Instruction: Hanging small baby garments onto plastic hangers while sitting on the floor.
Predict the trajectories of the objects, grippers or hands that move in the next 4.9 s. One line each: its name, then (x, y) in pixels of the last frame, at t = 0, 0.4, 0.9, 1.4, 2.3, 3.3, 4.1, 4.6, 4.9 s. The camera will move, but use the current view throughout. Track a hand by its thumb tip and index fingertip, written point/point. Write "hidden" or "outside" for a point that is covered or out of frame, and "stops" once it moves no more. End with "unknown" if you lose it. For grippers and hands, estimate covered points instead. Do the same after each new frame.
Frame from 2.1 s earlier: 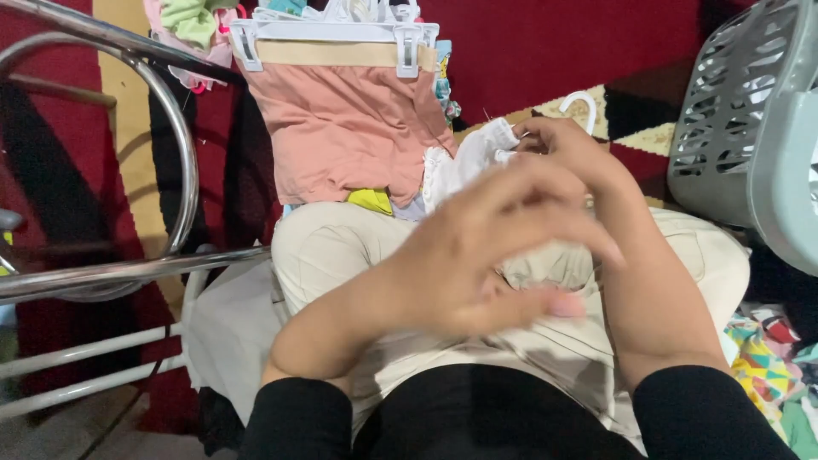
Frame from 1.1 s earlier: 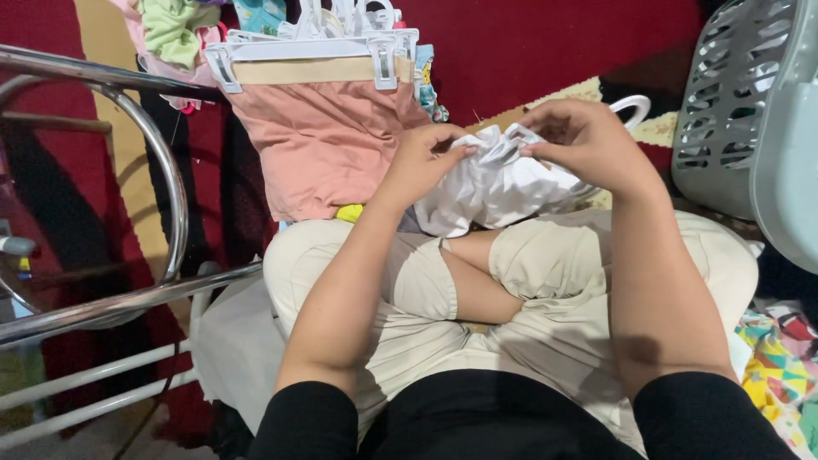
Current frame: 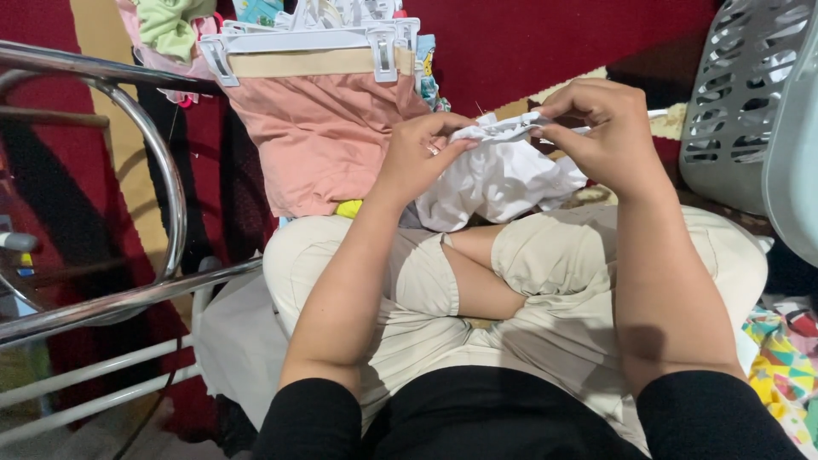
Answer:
white plastic clip hanger: (552, 126) (546, 131) (545, 138) (546, 142) (542, 144) (544, 146) (543, 150) (542, 148) (543, 142)
left hand: (468, 146)/(472, 127) (464, 158)/(470, 143) (466, 157)/(473, 150) (475, 158)/(477, 156) (468, 164)/(465, 150) (470, 170)/(471, 159) (479, 171)/(476, 161) (477, 167)/(473, 158) (475, 172)/(468, 144)
right hand: (537, 136)/(546, 117) (539, 145)/(546, 127) (531, 147)/(539, 140) (525, 146)/(532, 147) (515, 151)/(523, 139) (516, 154)/(523, 145) (509, 158)/(520, 152) (507, 155)/(515, 148) (510, 146)/(507, 129)

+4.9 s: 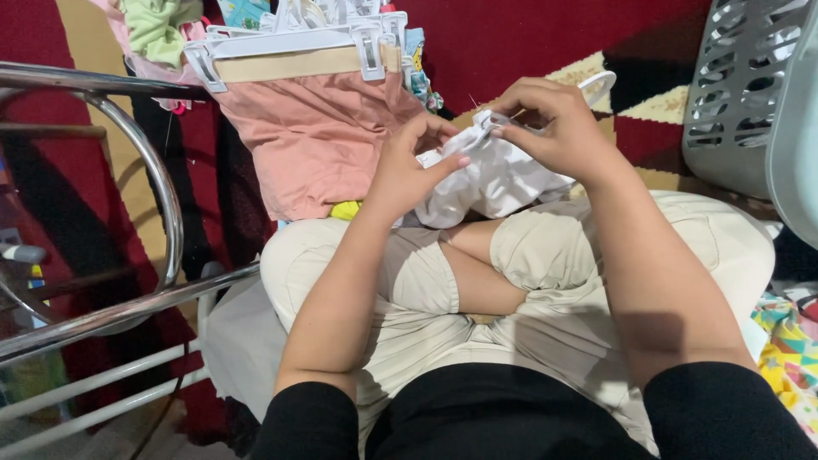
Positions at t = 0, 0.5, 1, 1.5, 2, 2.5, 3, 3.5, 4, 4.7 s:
white baby pants: (491, 176) (493, 177) (485, 174) (488, 158) (465, 117) (464, 114) (466, 113) (474, 104) (470, 110) (481, 144)
white plastic clip hanger: (530, 130) (528, 128) (527, 158) (515, 133) (464, 37) (469, 32) (474, 34) (482, 24) (468, 30) (432, 101)
left hand: (462, 164)/(454, 135) (462, 158)/(463, 127) (443, 165)/(441, 138) (422, 143)/(416, 119) (364, 84)/(365, 73) (373, 82)/(372, 75) (378, 82)/(372, 75) (383, 85)/(381, 70) (374, 84)/(379, 77) (409, 97)/(396, 65)
right hand: (497, 136)/(494, 118) (493, 133)/(487, 113) outside (508, 105)/(503, 105) (556, 64)/(546, 37) (567, 66)/(540, 42) (559, 69)/(541, 53) (590, 22)/(594, 28) (576, 38)/(584, 40) (508, 95)/(521, 76)

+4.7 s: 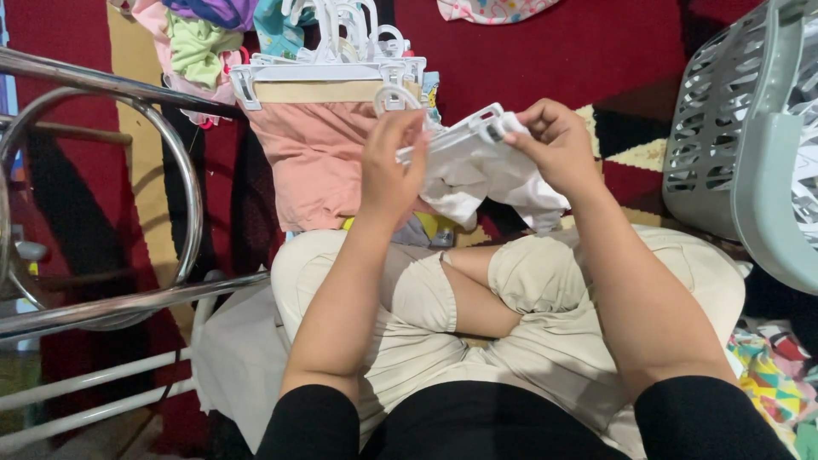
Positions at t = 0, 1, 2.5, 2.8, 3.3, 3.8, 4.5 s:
white baby pants: (486, 176) (483, 172) (487, 181) (486, 182) (487, 189) (523, 166) (477, 148)
white plastic clip hanger: (445, 137) (438, 150) (452, 158) (453, 159) (443, 151) (538, 102) (495, 94)
left hand: (426, 132)/(418, 104) (447, 150)/(435, 139) (463, 162)/(455, 156) (465, 164)/(457, 158) (465, 159)/(468, 134) (418, 151)/(380, 89) (403, 118)/(395, 114)
right hand: (511, 137)/(522, 121) (499, 147)/(503, 140) (489, 154)/(493, 152) (485, 155)/(491, 153) (476, 174)/(480, 137) (623, 124)/(646, 114) (563, 123)/(565, 117)

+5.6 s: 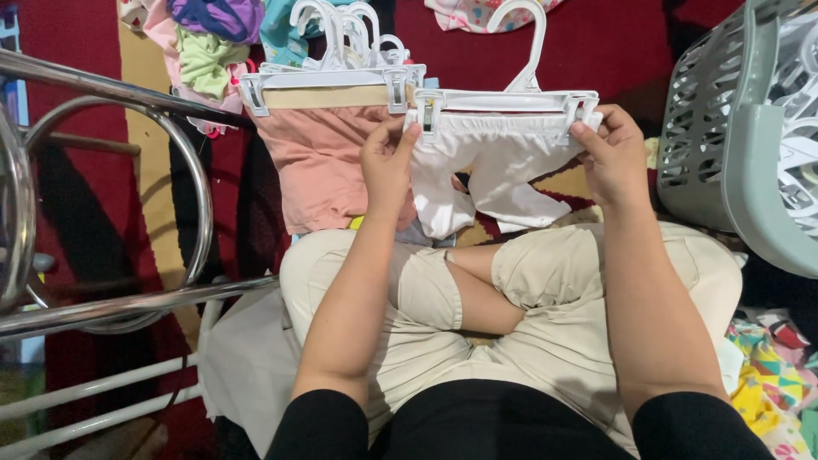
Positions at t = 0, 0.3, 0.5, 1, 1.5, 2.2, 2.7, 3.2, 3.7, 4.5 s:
white baby pants: (492, 156) (493, 157) (491, 158) (490, 158) (491, 160) (495, 173) (497, 169) (486, 184) (535, 148) (574, 108)
white plastic clip hanger: (511, 100) (512, 100) (512, 104) (504, 104) (508, 102) (515, 123) (514, 122) (501, 146) (599, 97) (689, 31)
left hand: (420, 126)/(415, 118) (421, 127)/(412, 114) (433, 132)/(420, 115) (419, 128)/(410, 116) (407, 127)/(408, 119) (429, 135)/(422, 120) (431, 144)/(422, 127) (418, 152)/(410, 137) (443, 179)/(439, 161) (410, 212)/(417, 198)
right hand: (575, 124)/(588, 118) (571, 128)/(580, 117) (567, 130)/(573, 118) (573, 125)/(584, 121) (592, 116)/(599, 122) (569, 130)/(574, 118) (579, 127)/(578, 110) (542, 185)/(543, 155) (677, 174)/(692, 137) (731, 72)/(727, 63)

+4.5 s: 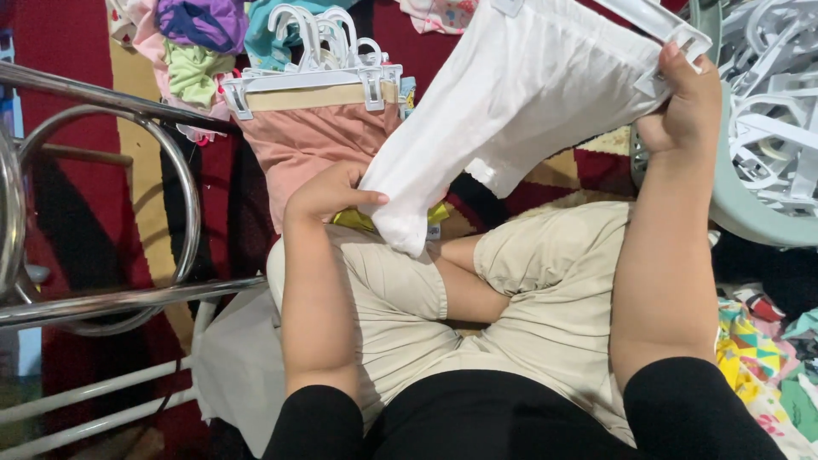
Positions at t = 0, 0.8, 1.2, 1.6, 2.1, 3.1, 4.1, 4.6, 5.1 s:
white baby pants: (530, 92) (520, 98) (516, 101) (523, 94) (525, 89) (432, 150) (336, 84) (336, 93) (377, 83)
white plastic clip hanger: (633, 13) (678, 42) (677, 53) (675, 50) (638, 24) (392, 83) hidden hidden hidden
left hand: (380, 202)/(387, 189) (366, 180)/(375, 178) (366, 180)/(374, 178) (365, 177)/(366, 176) (367, 170)/(367, 174) (376, 162)/(377, 157) unknown
right hand: (674, 50)/(671, 42) (692, 45)/(687, 36) (687, 43)/(680, 29) (679, 45)/(680, 33) (663, 54)/(663, 44) (525, 138)/(524, 84) (540, 116)/(534, 114) (528, 119)/(527, 125) (529, 109)/(531, 96)

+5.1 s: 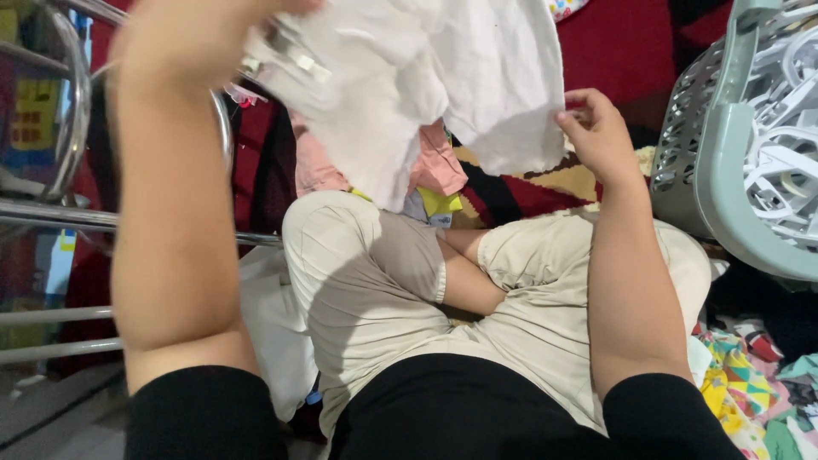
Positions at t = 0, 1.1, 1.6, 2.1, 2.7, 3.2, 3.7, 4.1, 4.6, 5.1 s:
white baby pants: (422, 79) (543, 203) (449, 193) (458, 183) (463, 183) (464, 192) (505, 184) (407, 195) (345, 180) (358, 162)
white plastic clip hanger: hidden (578, 146) (461, 117) (476, 128) (475, 132) (491, 157) (522, 127) (404, 9) (353, 62) (356, 64)
right hand: (558, 120)/(561, 109) (615, 191)/(632, 198) (566, 162)/(559, 123) (549, 152)/(558, 148) (556, 149)/(562, 148) (545, 191)/(555, 170) (600, 176)/(612, 148) (462, 50)/(473, 37) (397, 79)/(413, 68) (403, 89)/(424, 76)

